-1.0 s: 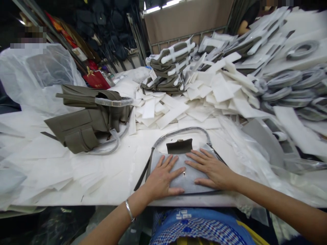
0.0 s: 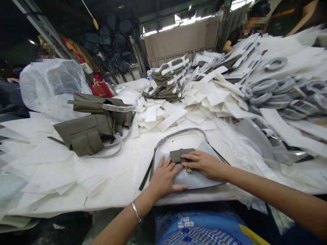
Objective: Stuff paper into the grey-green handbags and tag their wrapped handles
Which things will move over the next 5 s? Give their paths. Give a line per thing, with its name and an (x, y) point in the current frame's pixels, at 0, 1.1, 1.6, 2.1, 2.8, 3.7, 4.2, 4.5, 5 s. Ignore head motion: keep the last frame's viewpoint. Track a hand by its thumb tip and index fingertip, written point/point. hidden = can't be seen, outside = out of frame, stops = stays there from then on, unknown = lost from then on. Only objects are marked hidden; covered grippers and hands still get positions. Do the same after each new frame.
grey-green handbag: (186, 167) (183, 166) (185, 163) (187, 161) (183, 169) hidden hidden hidden (186, 167)
thin translucent wrapping sheet: (194, 176) (180, 172) (191, 168) (202, 164) (183, 173) hidden hidden hidden (183, 168)
white rectangular foam pad: hidden hidden hidden (285, 117) (183, 170) hidden hidden hidden (192, 166)
left hand: (186, 190)/(184, 166) (187, 192)/(197, 182) unknown
right hand: (194, 167)/(181, 165) (186, 171)/(186, 171) (201, 141)/(199, 139) (291, 117)/(300, 119) (197, 181)/(183, 172) (262, 184)/(257, 179) outside unknown

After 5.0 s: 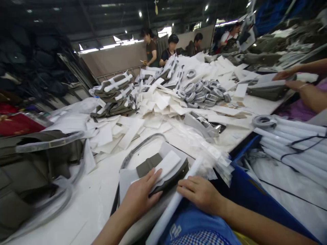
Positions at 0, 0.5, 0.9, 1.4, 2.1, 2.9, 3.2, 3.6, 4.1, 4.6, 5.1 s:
grey-green handbag: (153, 176) (153, 176) (154, 175) (149, 172) (146, 169) (141, 168) (141, 165) (140, 163) (139, 162) (137, 164) (146, 170)
thin translucent wrapping sheet: (151, 178) (151, 178) (151, 181) (147, 177) (143, 173) (136, 171) (133, 170) (130, 169) (129, 168) (130, 169) (144, 174)
white rectangular foam pad: (158, 171) (158, 173) (157, 175) (153, 172) (149, 169) (137, 172) (131, 171) (129, 169) (129, 167) (130, 168) (149, 168)
clear plastic strip: hidden hidden hidden hidden hidden hidden hidden hidden (193, 188) (177, 186) hidden
left hand: (156, 192)/(161, 170) (154, 194)/(161, 173) (155, 191)/(162, 172) (157, 183)/(164, 169) (147, 183)/(157, 167) (147, 181)/(144, 170) (140, 181)/(133, 171) (138, 180)/(131, 171) (137, 181)/(129, 171) (137, 182)/(132, 171) (151, 180)/(156, 168)
right hand: (183, 190)/(178, 189) (174, 195)/(165, 192) (181, 167)/(169, 166) (164, 154)/(161, 153) (180, 156)/(184, 161) (163, 157)/(165, 156) (184, 146)/(181, 144) (198, 136)/(195, 137) (182, 170)/(181, 170) (159, 176)/(152, 164) (173, 174)/(168, 175)

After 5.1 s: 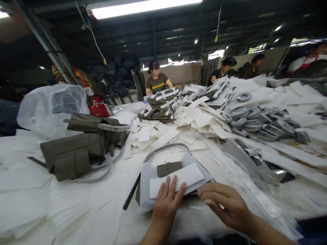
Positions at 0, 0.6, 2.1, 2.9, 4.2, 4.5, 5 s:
grey-green handbag: (173, 180) (175, 189) (172, 177) stops
thin translucent wrapping sheet: (170, 184) (173, 194) (169, 182) (167, 184) (168, 185) (168, 184) (171, 183)
white rectangular foam pad: (176, 180) (180, 191) (175, 178) (173, 181) (174, 180) (175, 179) (176, 177)
clear plastic strip: hidden hidden (193, 204) (195, 193) (192, 189) (189, 178) (191, 181)
left hand: (175, 194)/(184, 183) (184, 208)/(190, 195) (175, 191)/(186, 177) (185, 193)/(189, 182) (178, 195)/(189, 183) (184, 201)/(190, 182) (187, 192)/(191, 181)
right hand: (205, 200)/(199, 199) (174, 153)/(174, 149) (201, 195)/(193, 191) (179, 171)/(174, 164) (198, 195)/(189, 179) (198, 189)/(190, 181) (205, 215)/(196, 207)

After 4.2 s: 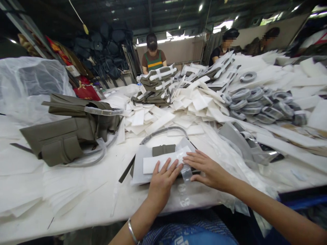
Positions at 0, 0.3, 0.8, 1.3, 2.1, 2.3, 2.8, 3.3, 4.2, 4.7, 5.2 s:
thin translucent wrapping sheet: (161, 167) (161, 166) (164, 165) (165, 165) (165, 163) (166, 163) (166, 163) (161, 167) stops
clear plastic strip: (185, 170) (183, 160) (184, 163) (183, 161) (183, 160) (183, 160) (184, 160) (184, 165) stops
left hand: (171, 175)/(182, 165) (177, 181)/(183, 164) (180, 173)/(184, 163) (178, 173)/(183, 163) (179, 173)/(183, 163) (178, 172)/(184, 163) (180, 173)/(184, 164) (179, 172)/(182, 166) (177, 171)/(184, 162) stops
right hand: (190, 175)/(182, 161) (191, 170)/(183, 163) (195, 192)/(188, 186) (183, 193)/(176, 188) (191, 189)/(184, 192) (201, 200)/(191, 203) (200, 191)/(190, 194) (181, 155)/(181, 157) (242, 137)/(240, 133) (257, 130)/(263, 135) (287, 163)/(287, 168)

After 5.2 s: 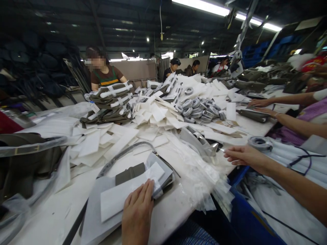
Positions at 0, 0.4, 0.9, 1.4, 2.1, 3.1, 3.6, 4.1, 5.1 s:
thin translucent wrapping sheet: (125, 197) (125, 198) (126, 199) (127, 200) (127, 198) (127, 198) (128, 199) (126, 199) (133, 189)
white rectangular foam pad: (133, 191) (132, 191) (135, 188) (136, 189) (138, 186) (136, 188) (137, 190) (135, 189) (139, 182)
clear plastic strip: (155, 185) (155, 185) (155, 184) (154, 181) (154, 180) (154, 178) (155, 180) (153, 181) (155, 173)
left hand: (146, 198)/(152, 182) (146, 198)/(152, 182) (148, 196)/(153, 182) (150, 193)/(152, 183) (150, 193)/(152, 184) (151, 195)/(153, 184) (150, 197)/(153, 185) (149, 198)/(153, 184) (117, 221)/(126, 201)
right hand: (223, 151)/(224, 154) (225, 155)/(225, 156) (171, 175)/(174, 175) (151, 175)/(151, 175) (147, 173)/(146, 164) (145, 169)/(146, 166) (143, 163)/(143, 162) (140, 168)/(145, 167) (164, 194)/(158, 178)

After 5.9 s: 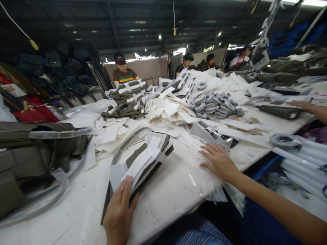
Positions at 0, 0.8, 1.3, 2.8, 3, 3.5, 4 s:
clear plastic strip: (156, 150) (154, 149) (153, 148) (159, 155) stops
clear plastic strip: hidden (189, 166) (168, 172) (164, 191) (163, 191) hidden hidden
small clear plastic scrap: hidden hidden (190, 221) hidden hidden (192, 231) hidden
left hand: (133, 193)/(129, 180) (133, 190)/(128, 177) (131, 190)/(125, 177) (133, 193)/(139, 178) stops
right hand: (202, 160)/(200, 153) (190, 166)/(183, 163) (174, 177)/(172, 166) (182, 199)/(169, 198) (180, 185)/(176, 177) (176, 213)/(180, 225) (198, 210)/(179, 209)

